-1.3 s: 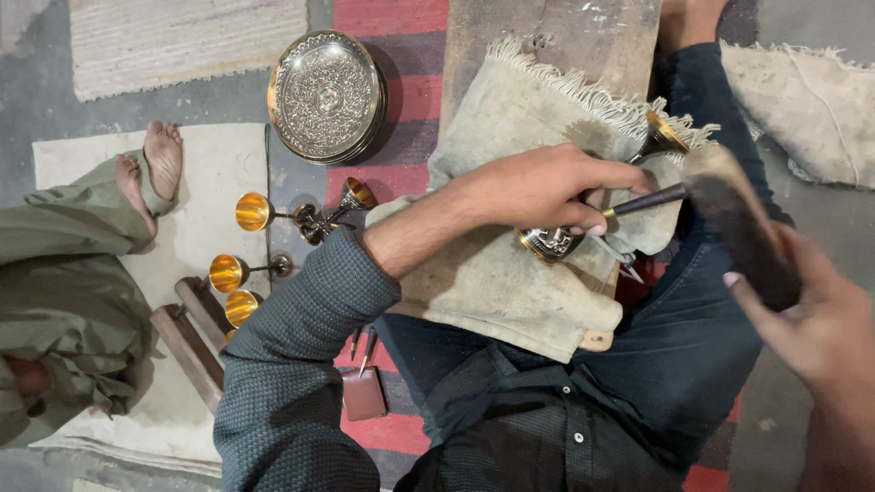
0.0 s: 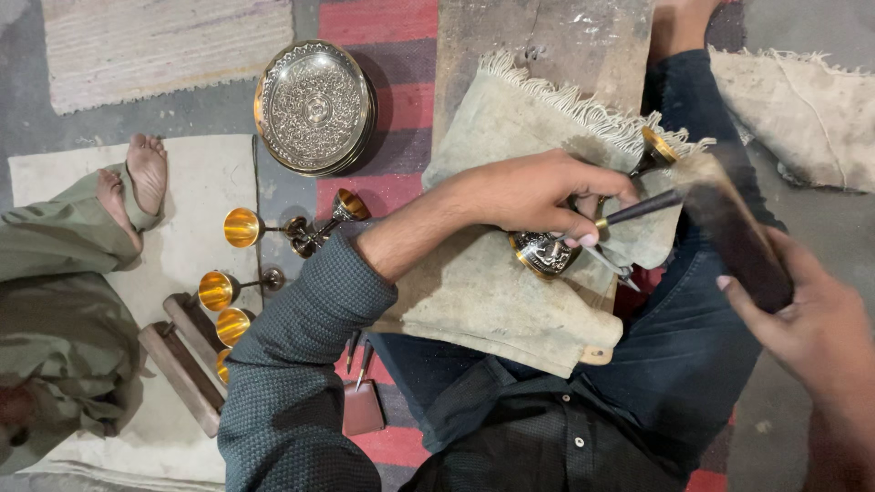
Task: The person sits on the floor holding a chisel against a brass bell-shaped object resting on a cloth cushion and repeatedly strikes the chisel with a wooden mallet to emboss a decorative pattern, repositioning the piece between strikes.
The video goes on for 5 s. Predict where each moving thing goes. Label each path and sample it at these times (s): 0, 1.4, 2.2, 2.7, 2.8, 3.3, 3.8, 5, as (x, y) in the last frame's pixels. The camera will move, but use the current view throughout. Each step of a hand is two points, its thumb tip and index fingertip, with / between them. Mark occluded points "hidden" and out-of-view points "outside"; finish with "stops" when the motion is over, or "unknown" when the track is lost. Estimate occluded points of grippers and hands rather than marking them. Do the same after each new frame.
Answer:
wooden mallet: (736, 232) (776, 220) (782, 225) (743, 219) (841, 228) (747, 306) (595, 434) (595, 434)
dark-handled chisel: (632, 212) (629, 206) (629, 207) (625, 205) (622, 204) (585, 168) (526, 211) (538, 174)
long-stemmed engraved brass goblet: (550, 250) (550, 250) (550, 250) (550, 250) (550, 250) (550, 250) (550, 250) (553, 228)
left hand: (600, 244)/(648, 206) (595, 239)/(644, 205) (595, 238)/(644, 207) (588, 237)/(635, 206) (589, 235)/(634, 210) (573, 202)/(599, 177) (505, 236)/(514, 210) (517, 197)/(525, 174)
right hand: (730, 281)/(761, 255) (754, 283)/(786, 265) (774, 274)/(805, 257) (771, 270)/(798, 252) (779, 268)/(799, 265) (738, 369)/(778, 331) (625, 309)/(653, 274) (522, 246)/(602, 165)

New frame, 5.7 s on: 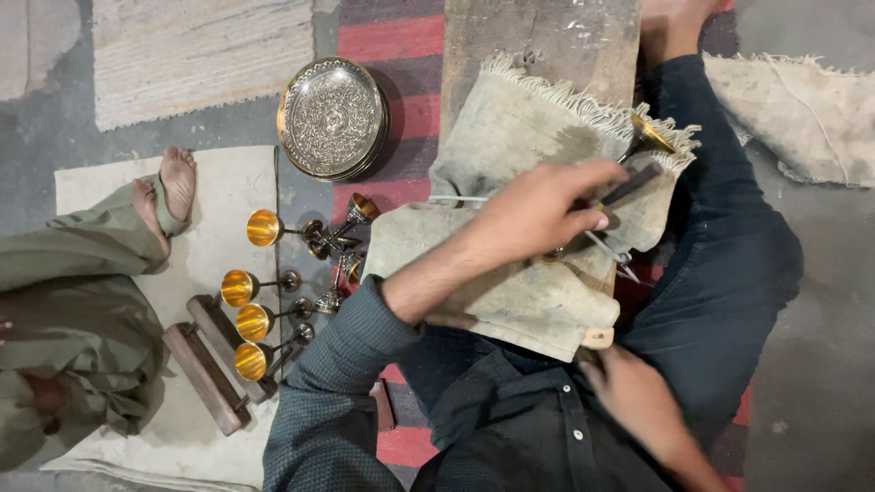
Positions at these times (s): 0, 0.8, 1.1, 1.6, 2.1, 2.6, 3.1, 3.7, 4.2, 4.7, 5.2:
wooden mallet: (591, 364) (824, 288) (762, 226) (725, 236) (775, 236) (723, 237) (777, 230) (786, 217) (728, 228) (805, 234) (800, 227)
dark-handled chisel: (626, 187) (631, 200) (631, 204) (633, 207) (632, 208) (633, 207) (630, 208) (630, 209) (629, 207) (623, 200) (628, 207)
left hand: (609, 224)/(624, 176) (606, 225)/(634, 189) (604, 232)/(631, 194) (610, 232)/(634, 198) (607, 235)/(637, 200) (607, 237)/(639, 200) (601, 237)/(636, 199) (600, 237)/(644, 200) (596, 237)/(641, 204) (599, 232)/(639, 194) (597, 239)/(642, 201)
right hand: (591, 372)/(601, 350) (762, 298)/(789, 292) (703, 295)/(740, 257) (709, 296)/(739, 256) (707, 291)/(743, 251) (706, 295)/(737, 256) (711, 289)/(747, 257) (725, 287)/(761, 260) (725, 287)/(762, 256) (751, 276)/(778, 253) (740, 283)/(772, 265)

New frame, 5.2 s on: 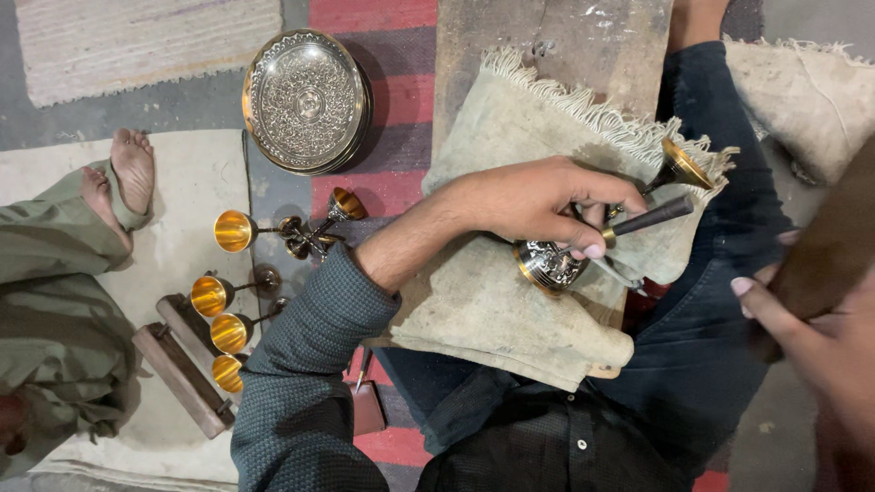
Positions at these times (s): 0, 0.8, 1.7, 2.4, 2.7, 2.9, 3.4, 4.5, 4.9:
wooden mallet: (827, 253) (840, 243) (846, 241) (735, 301) (736, 282) (742, 284) (789, 304) (736, 305) (758, 302)
dark-handled chisel: (640, 220) (638, 217) (628, 212) (637, 250) (631, 242) (630, 248) (637, 257) (642, 262) (645, 262)
left hand: (604, 255)/(655, 214) (601, 247)/(652, 214) (594, 239)/(639, 212) (605, 259)/(654, 238) (593, 256)/(637, 231) (588, 254)/(640, 237) (590, 258)/(648, 244) (604, 276)/(659, 251) (602, 273)/(661, 252)
right hand: (743, 288)/(776, 270) (757, 286)/(785, 279) (774, 288)/(809, 236) (683, 359)/(726, 321) (694, 333)/(754, 287) (695, 333)/(733, 313) (695, 341)/(754, 299) (698, 347)/(746, 327) (708, 346)/(758, 323)

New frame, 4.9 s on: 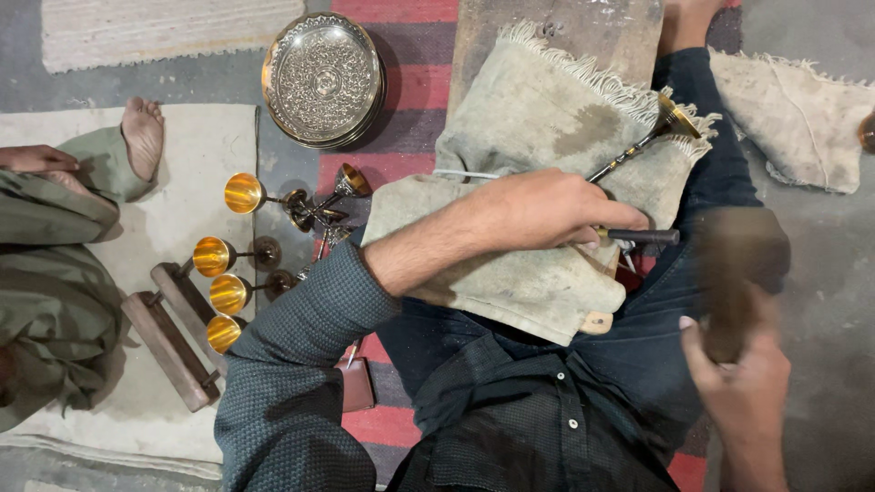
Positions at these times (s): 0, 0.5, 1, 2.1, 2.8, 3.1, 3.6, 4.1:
wooden mallet: (734, 284) (731, 286) (772, 290) (738, 259) (782, 243) (787, 230) (732, 221) (755, 188)
dark-handled chisel: (634, 235) (631, 236) (626, 234) (616, 221) (611, 212) (607, 205) (597, 198) (594, 186)
left hand: (595, 246)/(649, 225) (594, 248)/(644, 226) (591, 250)/(642, 223) (586, 243)/(631, 207) (580, 237)/(622, 200) (579, 234)/(620, 192) (572, 225)/(611, 184) (568, 222)/(606, 181)
right hand: (688, 326)/(734, 304) (690, 319)/(732, 305) (695, 322)/(746, 292) (731, 307)/(770, 270) (761, 298)/(781, 275) (768, 291)/(784, 264) (778, 275)/(789, 234) (763, 247)/(777, 187)

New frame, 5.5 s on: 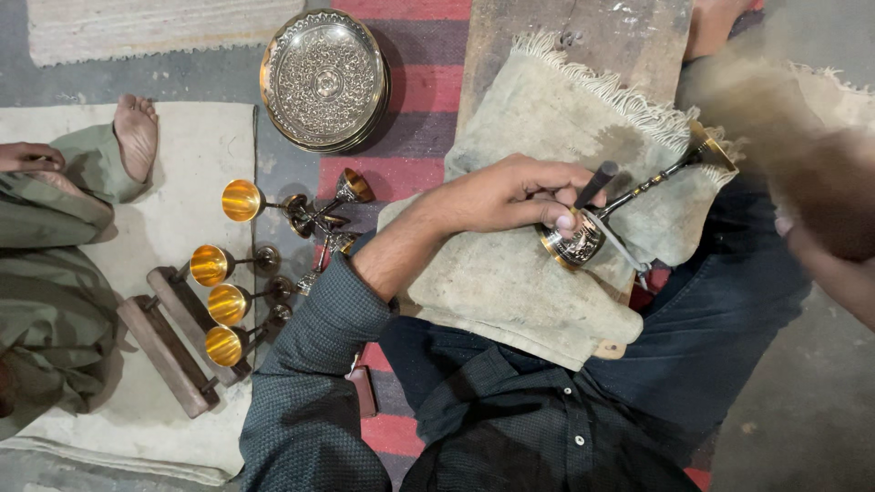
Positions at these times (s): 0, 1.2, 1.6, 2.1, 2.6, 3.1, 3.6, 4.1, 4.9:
wooden mallet: (793, 164) (714, 187) (716, 354) (698, 306) (698, 306) (698, 306) (685, 298) (794, 370) (783, 306)
dark-handled chisel: (591, 189) (575, 184) (491, 160) (563, 184) (549, 193) (529, 211) (544, 192) (647, 241) (649, 246)
long-stemmed engraved brass goblet: (576, 239) (576, 239) (576, 239) (580, 234) (578, 232) (574, 234) (627, 191) stops
left hand: (575, 230)/(606, 195) (566, 220)/(588, 198) (495, 201)/(500, 174) (532, 208)/(532, 184) (516, 210)/(535, 184) (513, 230)/(531, 203) (542, 231)/(541, 186) (611, 255)/(670, 230) (611, 254)/(668, 233)
right hand: (791, 240)/(791, 194) (767, 238)/(791, 200) (689, 412)/(738, 378) (549, 237)/(626, 160) (542, 240)/(643, 156) (568, 260)/(644, 174) (624, 300)/(622, 270) (774, 417)/(787, 405) (699, 338)/(754, 305)

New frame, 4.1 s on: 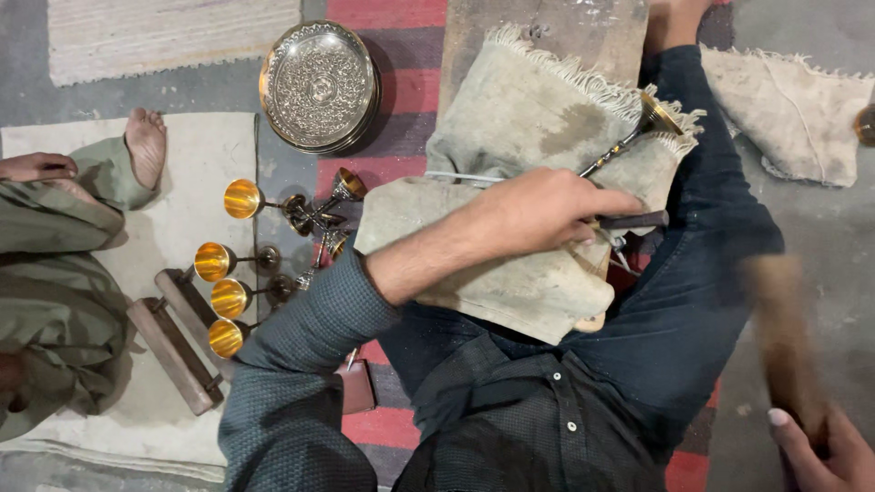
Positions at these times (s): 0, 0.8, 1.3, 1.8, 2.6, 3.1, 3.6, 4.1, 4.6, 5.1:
wooden mallet: (789, 353) (763, 280) (708, 277) (786, 285) (744, 275) (759, 266) (834, 269) (737, 240) (787, 222) (855, 209)
dark-handled chisel: (626, 221) (630, 227) (630, 232) (633, 234) (633, 229) (625, 220) (619, 215) (610, 207) (610, 204) (604, 197)
left hand: (594, 238)/(646, 209) (594, 238)/(646, 213) (595, 247)/(648, 218) (598, 249)/(654, 217) (599, 248)/(652, 215) (591, 240)/(642, 204) (591, 237)/(637, 194) (587, 233)/(634, 185) (582, 231)/(628, 182) (577, 225)/(619, 176)
right hand: (773, 403)/(786, 391) (689, 321)/(740, 285) (690, 324)/(743, 295) (704, 327)/(763, 300) (722, 330)/(769, 301) (736, 313)/(790, 286) (752, 326)/(776, 289) (773, 297)/(808, 261) (795, 284)/(814, 267) (787, 268)/(815, 245)

